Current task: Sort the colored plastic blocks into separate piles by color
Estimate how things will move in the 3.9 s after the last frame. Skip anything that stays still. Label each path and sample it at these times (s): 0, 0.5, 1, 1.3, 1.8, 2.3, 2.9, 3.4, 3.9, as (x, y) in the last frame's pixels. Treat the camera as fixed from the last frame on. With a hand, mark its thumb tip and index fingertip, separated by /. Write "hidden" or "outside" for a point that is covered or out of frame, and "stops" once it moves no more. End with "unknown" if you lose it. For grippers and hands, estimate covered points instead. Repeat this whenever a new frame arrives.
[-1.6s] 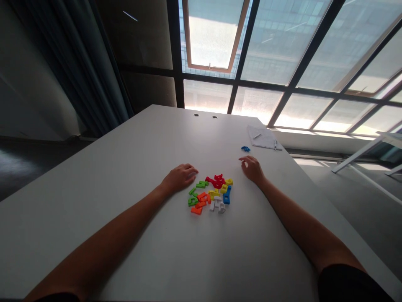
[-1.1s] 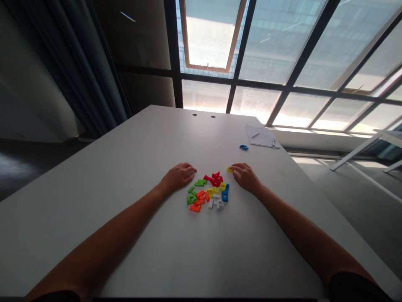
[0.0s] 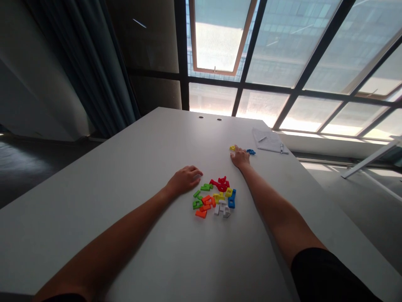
yellow plastic block: (229, 192) (229, 192) (229, 192) (229, 192) (229, 192) (229, 192) (235, 188) (236, 161) (232, 149)
right hand: (232, 153)/(235, 146) (234, 153)/(235, 146) (231, 153)/(233, 147) (234, 153)/(234, 148) (234, 154)/(232, 149) (233, 168)/(229, 167) (238, 187)/(235, 190) (239, 169)/(237, 161) (232, 157)/(231, 149)

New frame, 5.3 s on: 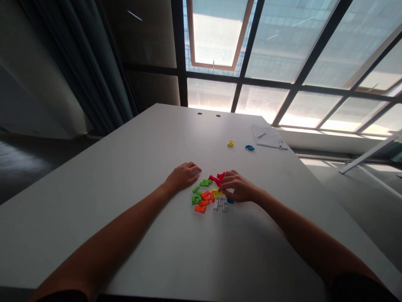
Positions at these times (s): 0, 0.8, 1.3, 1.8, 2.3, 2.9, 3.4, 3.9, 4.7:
yellow plastic block: (221, 193) (238, 161) (233, 147) stops
yellow plastic block: (215, 194) (215, 194) (215, 194) (215, 194) (215, 194) (215, 194) (224, 162) (229, 160) (228, 158)
right hand: (222, 191)/(219, 194) (240, 164)/(239, 160) (237, 148)/(235, 146) (234, 148)/(238, 142) (231, 155)/(230, 154) (217, 192)/(209, 194) (226, 162)/(222, 161) (237, 155)/(232, 152) (231, 159)/(226, 157)

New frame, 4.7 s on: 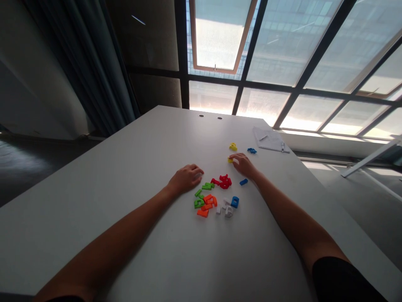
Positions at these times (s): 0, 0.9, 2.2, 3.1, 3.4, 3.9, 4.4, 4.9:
yellow plastic block: (231, 160) (228, 148) stops
red plastic block: (224, 178) (224, 178) (224, 178) (221, 171) (212, 166) (212, 166) (212, 166) (213, 169)
red plastic block: (229, 181) (229, 181) (229, 181) (229, 181) (229, 181) (225, 172) (221, 169) (220, 170)
left hand: (200, 177)/(203, 175) (200, 178)/(203, 175) (200, 177)/(202, 175) (200, 177)/(203, 175) (200, 177)/(203, 175) (200, 177)/(202, 175) (207, 170)/(211, 164) (212, 172)/(214, 171)
right hand: (233, 162)/(229, 159) (229, 149)/(229, 149) (240, 155)/(240, 151) (228, 168)/(224, 169) (228, 172)/(218, 171) (228, 172)/(224, 168) (225, 172)/(221, 169) (223, 170)/(223, 172)

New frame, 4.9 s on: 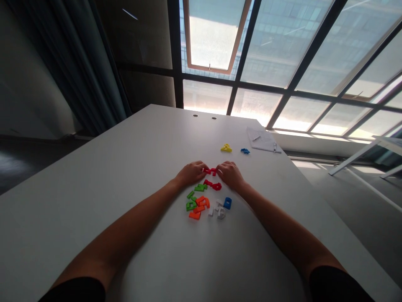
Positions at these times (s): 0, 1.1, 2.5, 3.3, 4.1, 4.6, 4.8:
red plastic block: (207, 170) (204, 166) (200, 145) stops
red plastic block: (214, 171) (207, 169) (204, 149) stops
red bar block: (208, 183) (208, 183) (210, 181) (196, 150) stops
red rounded block: (217, 186) (217, 186) (217, 186) (217, 186) (214, 171) (202, 152) (203, 152)
left hand: (205, 173)/(208, 172) (204, 170)/(207, 162) (208, 182)/(206, 181) (199, 151)/(194, 152) (215, 178)/(217, 174) (200, 158)/(199, 157) (198, 157)/(195, 158)
right hand: (217, 171)/(216, 173) (212, 176)/(206, 167) (228, 166)/(224, 165) (227, 167)/(223, 167) (226, 167)/(223, 167) (226, 167)/(222, 167) (228, 173)/(226, 173)

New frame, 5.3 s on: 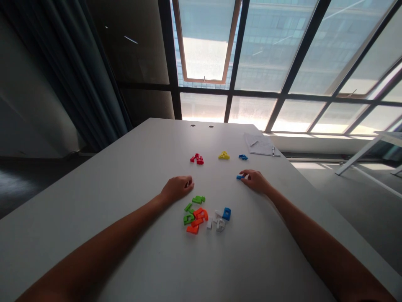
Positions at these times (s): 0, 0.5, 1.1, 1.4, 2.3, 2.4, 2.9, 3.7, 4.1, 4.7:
blue bar block: (240, 177) (245, 161) (245, 161) (245, 161) hidden hidden hidden hidden hidden hidden
blue square block: (227, 213) (227, 213) (227, 213) (230, 192) (245, 160) stops
white plastic block: (218, 214) (218, 214) (218, 214) (218, 214) (218, 214) (218, 214) (216, 213) (249, 174) stops
white rounded block: (220, 225) (220, 225) (220, 225) (220, 225) (220, 225) (220, 225) (220, 225) (220, 225) (221, 223) (249, 183)
right hand: (241, 179)/(239, 176) (246, 167)/(246, 167) (231, 214)/(225, 209) (234, 193)/(231, 189) (246, 165)/(250, 163) (246, 169)/(248, 168) (223, 212)/(214, 216) (253, 175)/(249, 170) (220, 231)/(216, 220) (248, 184)/(248, 177)

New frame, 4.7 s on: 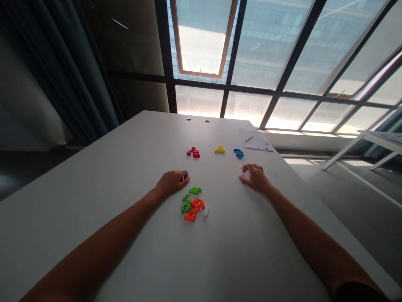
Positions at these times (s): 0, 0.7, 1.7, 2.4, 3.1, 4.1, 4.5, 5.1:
white bar block: (206, 211) (206, 211) (237, 175) (239, 173) (242, 171) (242, 171) (242, 171) hidden
small green block: (199, 190) (199, 190) (199, 190) (199, 190) (200, 186) (225, 168) stops
green bar block: (193, 192) (193, 192) (193, 192) (193, 192) (193, 192) (193, 192) (202, 184) (222, 169)
right hand: (242, 177)/(242, 170) (236, 175)/(236, 171) (233, 174)/(234, 172) (229, 179)/(226, 175) (210, 198)/(201, 188) (212, 197)/(201, 185) (212, 195)/(203, 187) (222, 180)/(221, 170)

